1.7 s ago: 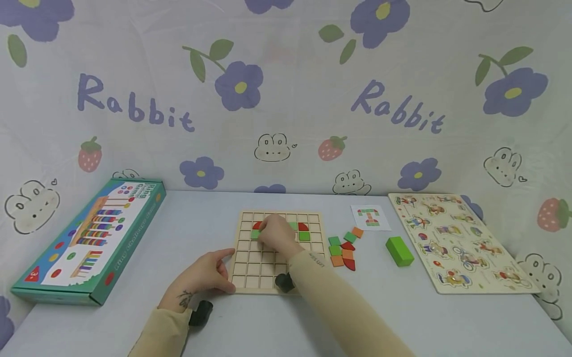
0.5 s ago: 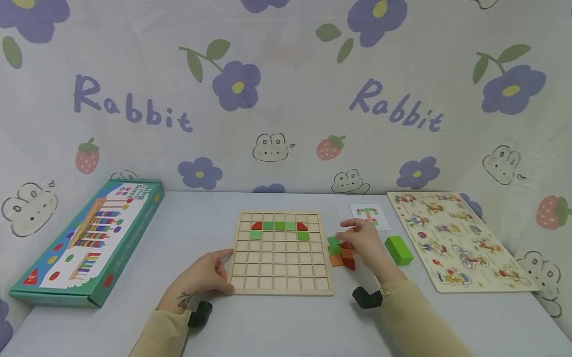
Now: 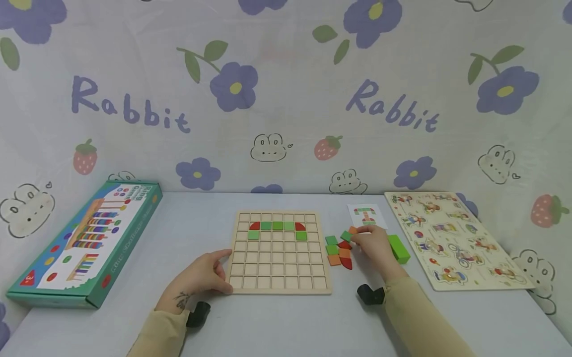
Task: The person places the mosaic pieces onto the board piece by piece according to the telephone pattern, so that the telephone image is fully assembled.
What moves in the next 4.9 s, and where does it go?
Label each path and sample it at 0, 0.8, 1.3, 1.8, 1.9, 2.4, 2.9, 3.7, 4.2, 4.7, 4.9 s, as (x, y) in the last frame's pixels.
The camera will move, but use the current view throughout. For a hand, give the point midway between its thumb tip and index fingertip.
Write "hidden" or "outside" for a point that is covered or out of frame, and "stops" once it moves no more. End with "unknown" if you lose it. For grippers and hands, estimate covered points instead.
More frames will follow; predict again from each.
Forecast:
orange square tile: (353, 231) (353, 232) (344, 215) (287, 224) (282, 228) (278, 235) stops
right hand: (353, 229) (355, 231) (346, 214) (294, 222) (290, 225) (286, 229) (287, 227) (346, 237) (347, 245) stops

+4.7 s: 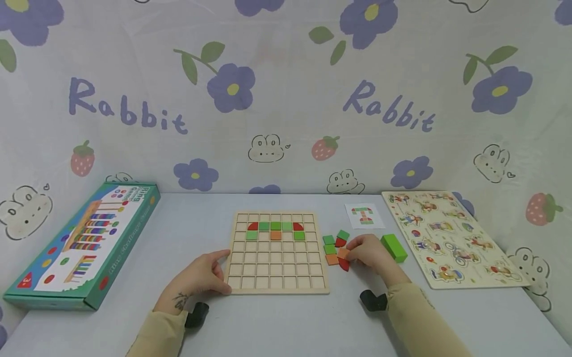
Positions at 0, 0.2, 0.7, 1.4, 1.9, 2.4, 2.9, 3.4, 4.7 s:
orange square tile: (343, 254) (343, 251) (307, 226) (277, 246) stops
orange square tile: (333, 259) (333, 259) (333, 259) (333, 259) (333, 259) (333, 259) (333, 259) (331, 260) (323, 246)
right hand: (345, 247) (345, 245) (314, 221) (285, 236) (283, 237) (306, 223) (336, 247) (334, 253) (327, 243)

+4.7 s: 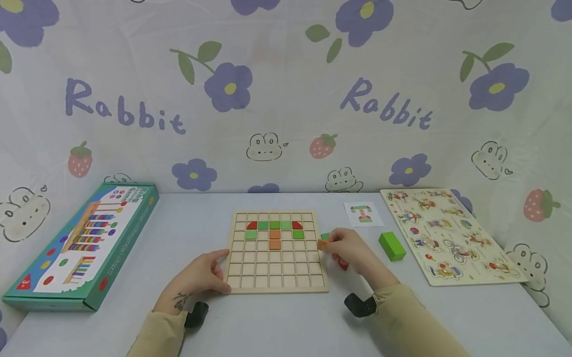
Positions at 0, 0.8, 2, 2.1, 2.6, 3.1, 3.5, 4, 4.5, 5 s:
orange square tile: (322, 244) (278, 255) stops
red quarter-circle tile: (342, 264) (342, 264) (342, 264) (342, 264) (342, 264) (341, 261) (344, 254) (299, 250) (288, 255) (287, 256)
right hand: (326, 242) (285, 242) (293, 242) (301, 240) (339, 248) (343, 257) (345, 248) (305, 242) (296, 245) (294, 248)

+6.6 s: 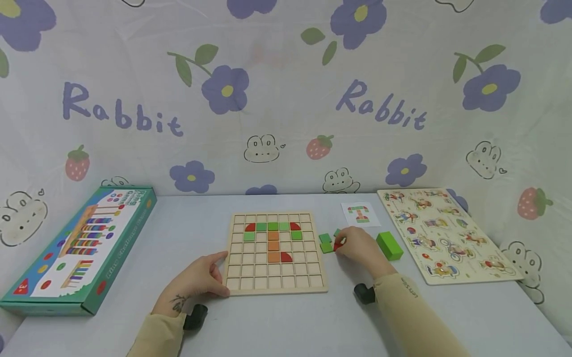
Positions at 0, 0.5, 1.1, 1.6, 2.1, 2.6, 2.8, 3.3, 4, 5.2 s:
red quarter-circle tile: (339, 244) (336, 249) (325, 230) (270, 244) (260, 257) stops
green square tile: (337, 233) (337, 233) (337, 233) (337, 233) (337, 233) (337, 233) (337, 233) (337, 233) (338, 233) (327, 225)
right hand: (337, 242) (337, 246) (325, 227) (279, 236) (269, 246) (269, 249) (269, 249) (296, 223) (341, 224) (329, 223)

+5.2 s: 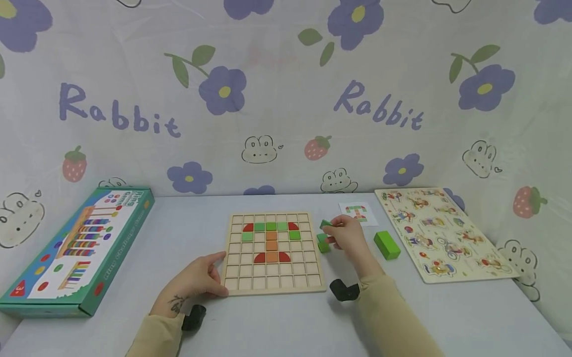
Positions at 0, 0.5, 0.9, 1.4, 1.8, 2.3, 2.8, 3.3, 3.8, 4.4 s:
green square tile: (325, 225) (291, 253) (288, 269) stops
green square tile: (322, 238) (322, 238) (322, 238) (322, 238) (322, 238) (322, 238) (322, 238) (322, 238) (323, 237) (299, 230)
right hand: (327, 223) (297, 245) (291, 256) (289, 258) (289, 259) (296, 247) (330, 227) (328, 230) (328, 233) (305, 226)

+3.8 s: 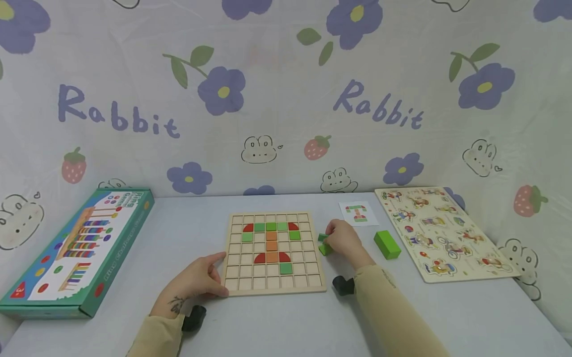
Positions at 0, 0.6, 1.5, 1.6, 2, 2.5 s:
green square tile: (323, 237) (299, 230) (272, 268) stops
right hand: (328, 232) (305, 227) (282, 257) (282, 258) (289, 250) (326, 239)

